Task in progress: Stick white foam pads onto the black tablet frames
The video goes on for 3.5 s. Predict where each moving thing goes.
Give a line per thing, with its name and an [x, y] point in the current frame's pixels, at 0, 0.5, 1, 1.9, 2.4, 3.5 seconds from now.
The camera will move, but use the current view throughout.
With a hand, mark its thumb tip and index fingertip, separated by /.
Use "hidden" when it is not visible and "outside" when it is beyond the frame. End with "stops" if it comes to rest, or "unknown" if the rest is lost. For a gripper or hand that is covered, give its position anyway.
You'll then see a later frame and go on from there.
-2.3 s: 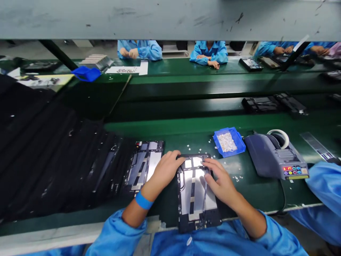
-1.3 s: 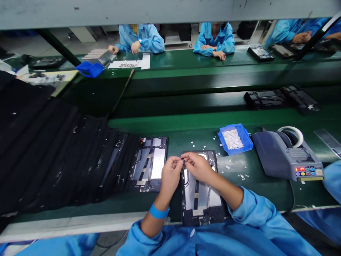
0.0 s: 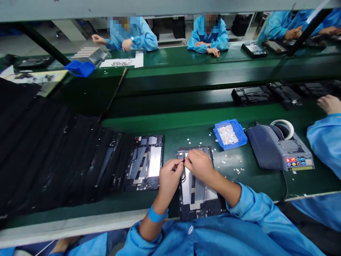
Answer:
left hand: [181, 163]/[184, 162] [182, 163]/[185, 161] [180, 159]/[180, 158] [181, 159]/[179, 160] [171, 161]/[175, 158] [176, 160]/[183, 154]
right hand: [188, 158]/[188, 163] [189, 158]/[188, 163] [200, 152]/[199, 155] [221, 137]/[221, 142] [184, 152]/[187, 158] [191, 152]/[186, 152]

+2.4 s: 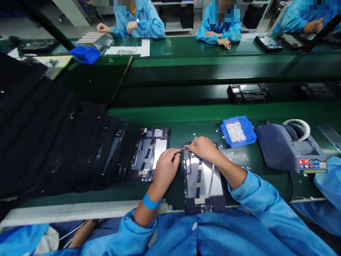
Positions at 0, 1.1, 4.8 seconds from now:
left hand: [177, 154]/[181, 151] [182, 154]/[188, 149] [183, 147]/[180, 138]
right hand: [190, 146]/[192, 153] [197, 147]/[192, 146] [299, 170]/[295, 175]

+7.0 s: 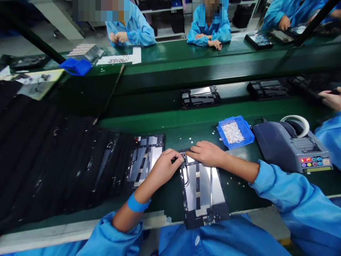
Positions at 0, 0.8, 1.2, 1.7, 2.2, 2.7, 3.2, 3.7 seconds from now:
black tablet frame: [203, 188] [203, 187] [203, 187] [203, 186] [202, 187] [202, 184] [198, 190] [142, 162]
left hand: [181, 158]/[182, 162] [184, 153]/[184, 157] [183, 154]/[183, 157] [184, 154]/[180, 153] [184, 156]/[180, 153] [183, 169]/[178, 158] [171, 179]/[167, 165] [133, 201]/[129, 188]
right hand: [195, 156]/[187, 153] [194, 155]/[190, 155] [194, 155]/[190, 154] [194, 155]/[190, 155] [194, 155]/[186, 154] [214, 160]/[211, 153] [210, 177]/[205, 163] [155, 160]/[155, 150]

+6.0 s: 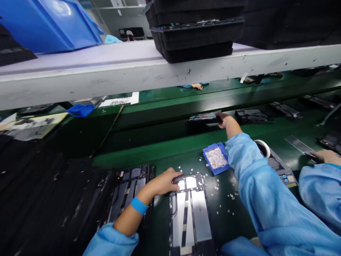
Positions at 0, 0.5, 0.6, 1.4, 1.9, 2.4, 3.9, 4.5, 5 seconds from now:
black tablet frame: [205, 119] [187, 253] outside [202, 241] [208, 242] [203, 245] [197, 246] outside [204, 248]
left hand: [177, 189]/[183, 174] [169, 204]/[166, 185] [175, 210]/[174, 194] [176, 220]/[172, 200] [175, 195]/[181, 195] [180, 204]/[179, 196] [178, 200]/[173, 203] [177, 210]/[180, 210] [179, 203]/[178, 206]
right hand: [215, 110]/[216, 112] [209, 239]/[201, 212] outside/[201, 254] [223, 249]/[222, 213] [204, 205]/[197, 196] [182, 196]/[180, 196] [182, 202]/[183, 204] [186, 199]/[186, 207] [187, 198]/[186, 203]

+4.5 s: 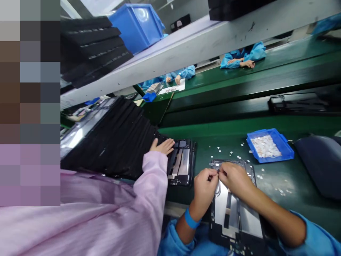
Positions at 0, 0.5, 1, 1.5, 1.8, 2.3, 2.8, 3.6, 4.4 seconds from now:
black tablet frame: [236, 206] [237, 203] [236, 201] [238, 200] [237, 199] [236, 200] [236, 202] [236, 202] [233, 192]
left hand: [214, 175]/[217, 176] [216, 171]/[215, 173] [215, 169]/[213, 167] [213, 168]/[216, 164] [212, 165]/[217, 160] [210, 167]/[217, 162] [210, 163]/[214, 156] [218, 161]/[214, 161] [222, 157]/[213, 161]
right hand: [223, 171]/[222, 176] [224, 169]/[222, 173] [252, 154]/[248, 154] [223, 161]/[226, 165] [220, 159]/[225, 162] [227, 165]/[222, 163] [227, 168]/[218, 165] [233, 168]/[223, 164] outside

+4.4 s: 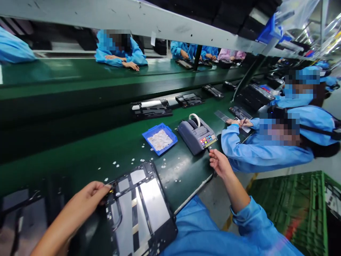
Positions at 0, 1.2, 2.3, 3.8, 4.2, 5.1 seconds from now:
black tablet frame: [140, 212] [147, 224] [135, 231] [144, 223] stops
small piece of tape: [209, 149] [152, 193] [102, 201] hidden hidden hidden
left hand: [113, 183]/[103, 196] [113, 192]/[106, 203] [90, 203]/[92, 206] [106, 193]/[111, 192] [108, 189]/[113, 192] [112, 189]/[114, 194]
right hand: [212, 148]/[211, 152] [154, 193]/[156, 195] [113, 194]/[108, 199] [129, 185]/[122, 186] [131, 184]/[124, 186] [133, 184]/[124, 186]

